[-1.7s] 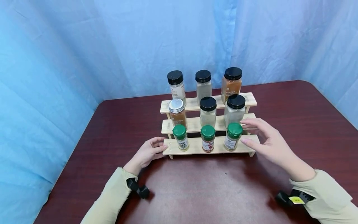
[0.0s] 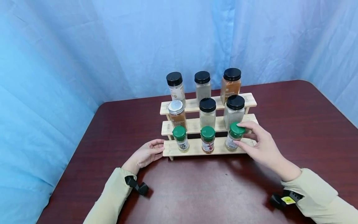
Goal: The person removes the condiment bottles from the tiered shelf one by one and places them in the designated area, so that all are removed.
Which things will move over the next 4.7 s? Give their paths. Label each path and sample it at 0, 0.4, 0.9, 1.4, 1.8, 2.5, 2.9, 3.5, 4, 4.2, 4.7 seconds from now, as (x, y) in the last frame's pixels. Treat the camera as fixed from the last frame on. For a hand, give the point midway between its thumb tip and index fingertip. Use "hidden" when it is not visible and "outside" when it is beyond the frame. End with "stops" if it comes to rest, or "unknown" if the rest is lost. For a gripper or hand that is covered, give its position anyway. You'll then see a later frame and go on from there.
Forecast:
green-capped spice jar with white label: (234, 136) (252, 134) (270, 126) (275, 116) (271, 111) (265, 107) stops
right hand: (238, 134) (256, 132) (277, 120) (282, 112) (277, 107) (270, 103) (269, 102) (269, 100) (282, 101) (286, 106) (282, 114)

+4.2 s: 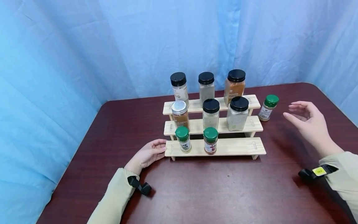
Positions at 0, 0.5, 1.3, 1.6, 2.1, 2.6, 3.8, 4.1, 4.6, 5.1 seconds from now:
green-capped spice jar with red-printed label: (210, 141) (210, 141) (210, 141) (210, 141) (210, 141) (210, 141) (210, 141) (209, 140) (214, 139) (223, 140)
right hand: (290, 109) (286, 116) (263, 130) (244, 136) (225, 138) (216, 141) (214, 139) (213, 139) (218, 137) (227, 137)

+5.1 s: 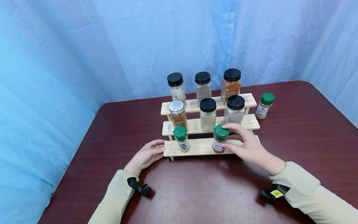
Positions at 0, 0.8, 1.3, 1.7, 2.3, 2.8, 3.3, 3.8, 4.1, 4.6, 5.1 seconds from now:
green-capped spice jar with red-printed label: (220, 139) (251, 136) (269, 127) (276, 118) (280, 110) (283, 108) stops
right hand: (225, 136) (255, 134) (275, 124) (282, 115) (284, 107) (289, 104) (288, 103) (287, 101) (287, 101) (287, 101) (299, 96)

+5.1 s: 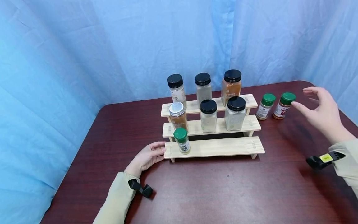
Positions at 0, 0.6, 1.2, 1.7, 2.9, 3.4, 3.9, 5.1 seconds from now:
right hand: (300, 96) (290, 101) (254, 119) (224, 133) (185, 143) (184, 143) (184, 140) (187, 140)

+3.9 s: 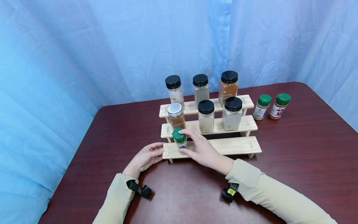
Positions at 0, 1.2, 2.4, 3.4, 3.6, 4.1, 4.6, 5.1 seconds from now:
green-capped jar of yellowish spice: (181, 141) (182, 142) (214, 141) (259, 131) (267, 127) (286, 118) (294, 111) (297, 107)
right hand: (182, 140) (186, 140) (218, 139) (264, 129) (273, 126) (291, 116) (299, 106) (302, 102)

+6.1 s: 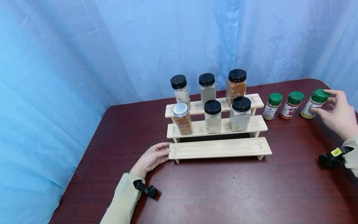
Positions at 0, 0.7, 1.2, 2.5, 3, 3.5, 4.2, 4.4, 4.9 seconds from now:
right hand: (320, 97) (320, 97) (327, 95) (307, 101) (284, 110) (261, 112) (243, 113) stops

